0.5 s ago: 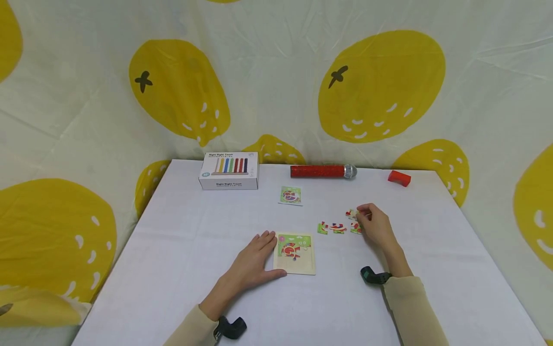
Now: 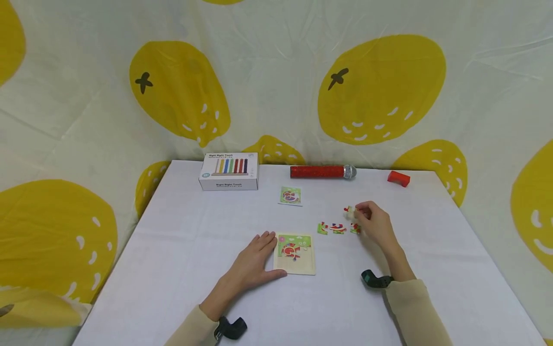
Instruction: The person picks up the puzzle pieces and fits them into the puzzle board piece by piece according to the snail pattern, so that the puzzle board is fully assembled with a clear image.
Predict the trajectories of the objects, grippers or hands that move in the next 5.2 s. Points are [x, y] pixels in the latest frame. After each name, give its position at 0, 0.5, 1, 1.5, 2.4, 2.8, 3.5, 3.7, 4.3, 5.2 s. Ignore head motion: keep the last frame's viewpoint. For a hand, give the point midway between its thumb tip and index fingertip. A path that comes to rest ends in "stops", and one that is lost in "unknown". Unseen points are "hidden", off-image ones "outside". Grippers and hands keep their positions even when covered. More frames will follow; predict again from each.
pale green and cream puzzle piece with a red tab: [351, 211] [336, 218] [315, 236] [304, 250] stops
right hand: [363, 211] [348, 217] [325, 237] [315, 250] [310, 254] [308, 255] [307, 255] [307, 255] [315, 241] [328, 228]

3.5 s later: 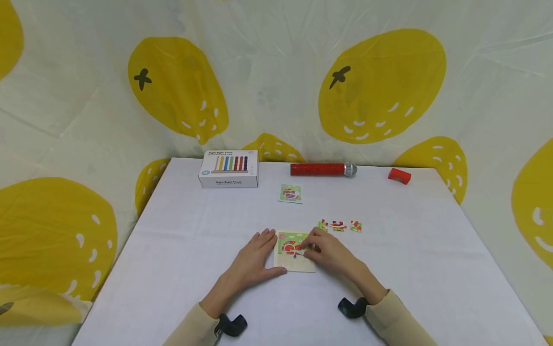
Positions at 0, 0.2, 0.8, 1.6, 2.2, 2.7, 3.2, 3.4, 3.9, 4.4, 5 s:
green corner puzzle piece with a red patch: [323, 225] [323, 225] [323, 225] [323, 226] [323, 226] [323, 226] [319, 228] [314, 231] [295, 245] [285, 258] [284, 259]
right hand: [308, 253] [308, 253] [315, 240] [329, 226] [330, 225] [329, 226] [327, 225] [321, 227] [303, 241] [292, 254] [289, 255]

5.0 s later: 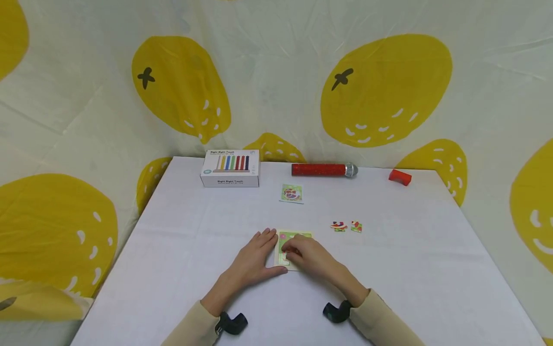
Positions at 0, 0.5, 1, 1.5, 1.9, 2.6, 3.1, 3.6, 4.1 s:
purple and red striped puzzle piece: [339, 226] [339, 226] [339, 226] [339, 226] [339, 226] [339, 226] [340, 226] [335, 226] [322, 231]
right hand: [290, 255] [290, 257] [299, 245] [321, 232] [330, 228] [345, 225] [344, 227] [346, 224] [330, 231]

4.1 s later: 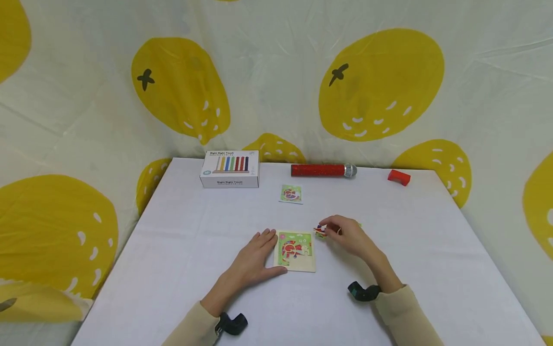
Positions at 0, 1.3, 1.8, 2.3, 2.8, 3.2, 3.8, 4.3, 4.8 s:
purple and red striped puzzle piece: [321, 231] [294, 257] stops
right hand: [329, 230] [301, 259] [298, 261] [301, 256] [320, 237] [336, 226] [352, 221] [358, 224] [359, 225]

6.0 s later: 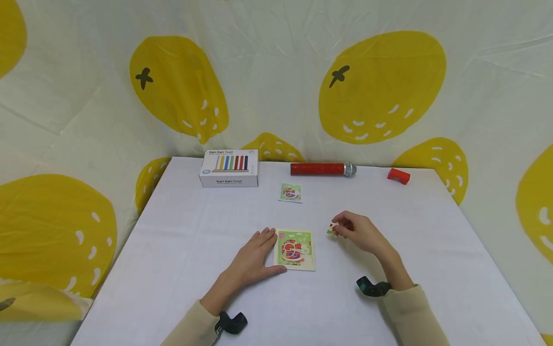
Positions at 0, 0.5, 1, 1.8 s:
green corner puzzle piece with red-orange spots: [333, 230] [314, 247] [307, 257] hidden
right hand: [340, 228] [322, 245] [312, 255] unknown

